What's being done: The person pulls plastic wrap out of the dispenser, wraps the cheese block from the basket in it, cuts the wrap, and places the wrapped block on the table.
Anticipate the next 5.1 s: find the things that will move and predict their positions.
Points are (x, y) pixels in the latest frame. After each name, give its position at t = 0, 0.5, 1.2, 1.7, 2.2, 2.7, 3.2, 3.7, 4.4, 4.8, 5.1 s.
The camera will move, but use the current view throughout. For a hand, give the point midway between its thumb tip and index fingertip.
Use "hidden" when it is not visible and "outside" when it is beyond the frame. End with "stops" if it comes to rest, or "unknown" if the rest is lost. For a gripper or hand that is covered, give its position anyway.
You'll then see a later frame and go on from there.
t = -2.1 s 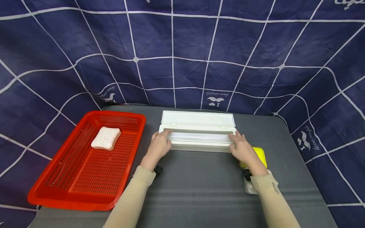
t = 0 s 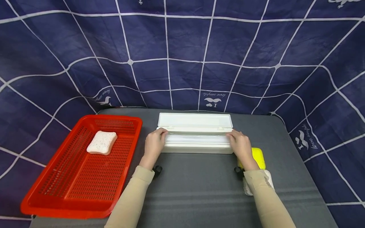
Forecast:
clear plastic wrap sheet: (197, 135) (197, 132) (197, 125) (199, 118) (201, 113) (202, 113) (202, 132) (199, 157) (198, 181) stops
left hand: (164, 133) (161, 127) (158, 113) (157, 100) (155, 86) (151, 88) (146, 122) (145, 170) (151, 211) (154, 217) (155, 212)
right hand: (227, 135) (230, 128) (236, 116) (243, 106) (253, 95) (258, 98) (264, 130) (268, 174) (242, 214) (237, 214) (233, 211)

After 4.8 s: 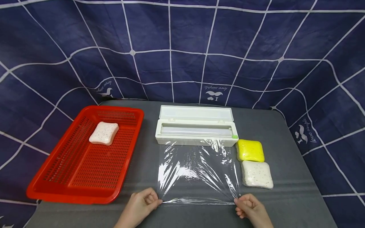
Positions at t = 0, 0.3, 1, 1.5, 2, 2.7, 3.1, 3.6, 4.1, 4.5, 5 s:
white speckled cheese block: (104, 133) (104, 133) (104, 133) (104, 133) (104, 133) (104, 133) (104, 133) (105, 132) (105, 132) (104, 130) (125, 113)
left hand: (156, 206) (156, 201) (158, 193) (158, 192) (158, 192) (125, 157) (89, 123) (95, 138) (94, 140) (88, 134) (113, 121)
right hand: (236, 204) (232, 201) (230, 193) (230, 193) (229, 193) (230, 194) (230, 194) (230, 195) stops

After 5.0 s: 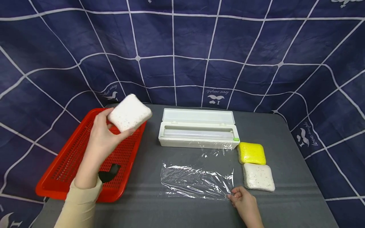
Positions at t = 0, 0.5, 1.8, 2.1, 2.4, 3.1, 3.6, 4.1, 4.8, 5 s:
white speckled cheese block: (129, 114) (197, 157) (197, 171) stops
left hand: (119, 121) (186, 159) (188, 173) (175, 186) (165, 197) (164, 193) (163, 186) (163, 183) (164, 176) (164, 176)
right hand: (231, 199) (230, 199) (229, 196) (231, 193) (228, 199) (231, 199) (232, 191) (232, 185) (228, 184) (228, 182)

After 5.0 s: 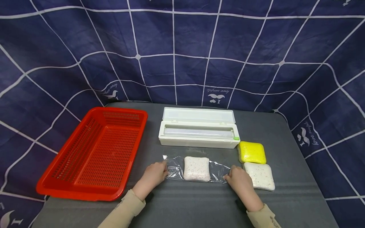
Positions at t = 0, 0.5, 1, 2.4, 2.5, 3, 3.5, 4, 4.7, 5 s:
white speckled cheese block: (197, 169) (197, 169) (197, 169) (197, 165) (197, 163) (198, 154) (198, 147) (198, 151) (197, 171) (196, 172)
clear plastic wrap sheet: (198, 166) (198, 165) (198, 165) (197, 163) (198, 161) (198, 154) (198, 147) (198, 151) (198, 164) (197, 164)
left hand: (164, 175) (170, 178) (179, 183) (180, 182) (180, 179) (183, 163) (184, 150) (184, 156) (179, 183) (178, 185)
right hand: (228, 181) (225, 181) (211, 182) (210, 181) (210, 178) (209, 162) (208, 151) (209, 158) (210, 183) (210, 183)

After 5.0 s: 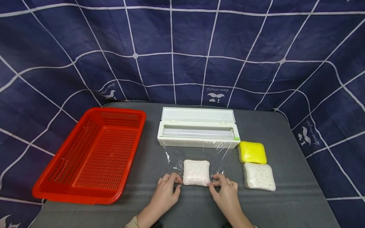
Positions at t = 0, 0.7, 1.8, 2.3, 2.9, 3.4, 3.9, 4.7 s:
left hand: (178, 187) (158, 148) (158, 138) (158, 140) (158, 142) (158, 143) (157, 144) (181, 188)
right hand: (210, 185) (236, 148) (237, 141) (235, 144) (236, 148) (236, 150) (236, 149) (209, 187)

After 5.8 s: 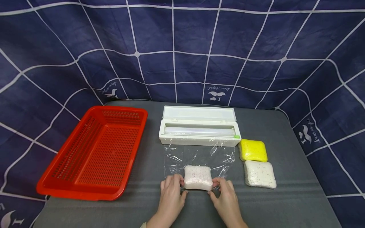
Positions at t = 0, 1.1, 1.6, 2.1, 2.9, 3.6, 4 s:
white speckled cheese block: (198, 177) (198, 158) (198, 155) stops
clear plastic wrap sheet: (198, 166) (198, 156) (198, 154) (198, 154) (198, 153) (199, 153) (204, 153)
left hand: (183, 190) (184, 153) (182, 148) (181, 152) (184, 152) (183, 154) (192, 139)
right hand: (211, 190) (210, 156) (212, 150) (211, 152) (210, 155) (211, 156) (235, 142)

